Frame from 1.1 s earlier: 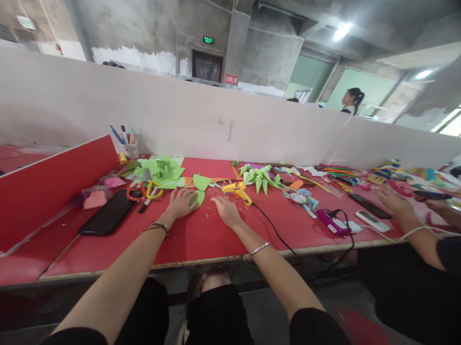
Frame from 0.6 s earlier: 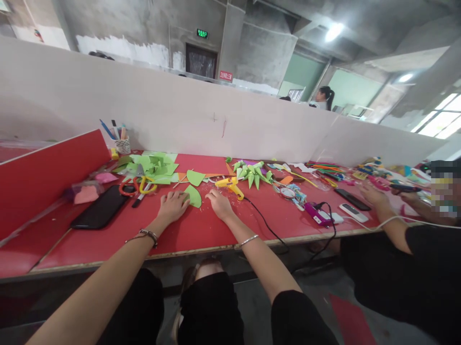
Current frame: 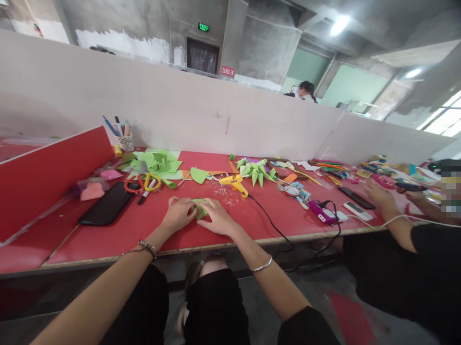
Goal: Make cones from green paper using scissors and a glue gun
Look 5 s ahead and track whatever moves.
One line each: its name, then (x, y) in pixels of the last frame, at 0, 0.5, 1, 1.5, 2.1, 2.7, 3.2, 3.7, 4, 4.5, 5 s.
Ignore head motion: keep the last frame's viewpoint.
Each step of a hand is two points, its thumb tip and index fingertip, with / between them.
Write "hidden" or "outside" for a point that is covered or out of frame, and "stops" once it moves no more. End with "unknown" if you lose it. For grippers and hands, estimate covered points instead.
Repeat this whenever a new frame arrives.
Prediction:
green fan-shaped paper piece: (200, 210) (206, 216) (205, 214) (206, 217) stops
left hand: (196, 209)/(196, 210) (198, 226)/(199, 211) (201, 229)/(204, 226) (201, 227)/(202, 227) (201, 222)/(198, 225) (199, 221)/(194, 226) (199, 222)/(193, 227) (201, 222)/(198, 224) (203, 226)/(202, 227) (199, 226)/(194, 232) (203, 228)/(201, 225)
right hand: (198, 222)/(198, 203) (207, 227)/(207, 221) (211, 226)/(207, 227) (219, 224)/(215, 226) (219, 222)/(218, 225) (218, 222)/(219, 224) (221, 223)/(221, 224) (226, 221)/(221, 219) (215, 226)/(213, 224) (217, 222)/(218, 223) (221, 222)/(217, 223)

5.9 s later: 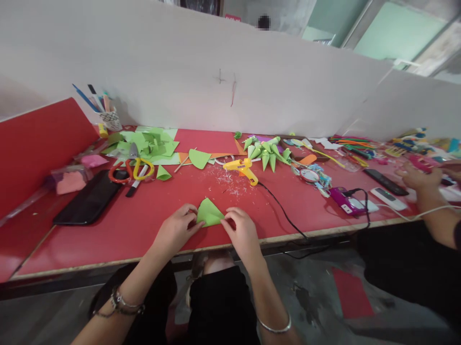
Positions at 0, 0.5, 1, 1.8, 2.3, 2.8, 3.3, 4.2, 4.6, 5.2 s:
left hand: (201, 221)/(193, 228) (201, 218)/(192, 228) (205, 222)/(191, 228) (193, 221)/(189, 227) (217, 250)/(224, 222) (203, 232)/(202, 207) (204, 220)/(205, 220) (204, 214)/(197, 214) (208, 222)/(217, 217) (210, 242)/(213, 227)

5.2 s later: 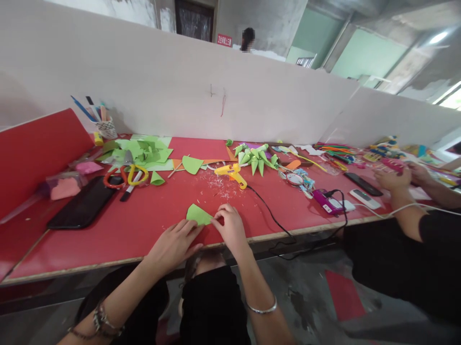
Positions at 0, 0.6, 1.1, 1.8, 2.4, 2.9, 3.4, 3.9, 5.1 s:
left hand: (201, 243)/(205, 228) (190, 243)/(197, 232) (196, 222)/(193, 205) (192, 224)/(189, 227) (189, 219)/(182, 226) (181, 216)/(178, 222) (196, 254)/(206, 226) (180, 249)/(192, 226) (177, 238)/(187, 225)
right hand: (213, 219)/(214, 221) (222, 217)/(219, 219) (204, 227)/(205, 219) (213, 225)/(210, 227) (209, 222)/(211, 227) (209, 222)/(210, 227) (208, 222)/(210, 227) (209, 222)/(210, 227) (211, 228)/(203, 217)

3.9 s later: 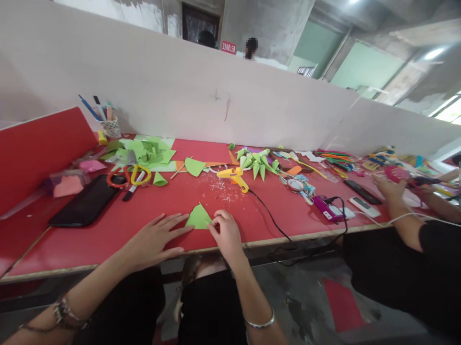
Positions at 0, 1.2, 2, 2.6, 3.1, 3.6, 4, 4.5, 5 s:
green fan-shaped paper piece: (199, 218) (198, 218) (205, 230) stops
left hand: (181, 251)/(194, 227) (179, 240)/(189, 227) (198, 251)/(203, 228) (201, 245)/(203, 235) (203, 250)/(203, 241) (196, 240)/(195, 242) (190, 241)/(189, 243) (188, 238)/(187, 240) (188, 238)/(201, 235)
right hand: (211, 224)/(212, 230) (213, 230)/(205, 219) (203, 256)/(203, 233) (208, 245)/(204, 234) (208, 246)/(206, 242) (208, 237)/(210, 241) (207, 235)/(210, 237) stops

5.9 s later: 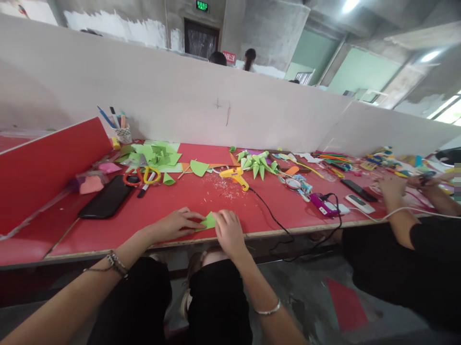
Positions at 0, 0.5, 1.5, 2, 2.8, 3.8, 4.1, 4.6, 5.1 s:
green fan-shaped paper piece: (209, 221) (211, 219) (210, 221) (204, 224) (200, 181) (193, 179) (194, 180) (192, 187) (195, 191)
yellow hot glue gun: (236, 175) (236, 175) (236, 175) (236, 175) (236, 175) (235, 174) (234, 169) (227, 166) (214, 178)
left hand: (196, 229)/(208, 228) (194, 229)/(207, 227) (194, 230)/(207, 222) (201, 218)/(207, 214) (201, 175)/(195, 186) (193, 180)/(187, 187) (193, 183)/(187, 188) (190, 181)/(188, 188) (191, 180)/(195, 179)
right hand: (215, 223)/(209, 215) (198, 242)/(194, 230) (221, 225)/(216, 208) (213, 222)/(210, 223) (211, 179)/(209, 184) (243, 189)/(246, 188) (243, 178)/(241, 177) (228, 179)/(234, 169) (216, 190)/(221, 179)

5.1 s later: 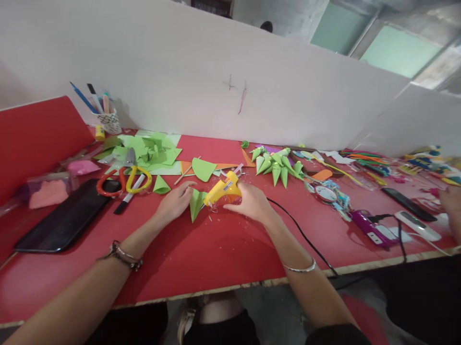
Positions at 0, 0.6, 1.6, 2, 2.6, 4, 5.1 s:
green fan-shaped paper piece: (197, 203) (196, 204) (196, 203) (196, 203) (196, 204) (199, 203) (203, 192)
yellow hot glue gun: (224, 189) (216, 196) (216, 195) (218, 192) (218, 193) (228, 182) (245, 175)
left hand: (191, 189)/(197, 186) (190, 190)/(196, 185) (195, 195)/(200, 190) (195, 195)/(198, 187) (194, 195)/(199, 188) (194, 195)/(199, 190) (195, 185)/(200, 176)
right hand: (225, 205)/(232, 188) (222, 209)/(227, 196) (230, 202)/(227, 195) (232, 199)/(229, 193) (233, 198)/(230, 192) (240, 190)/(239, 184) (245, 184)/(254, 172)

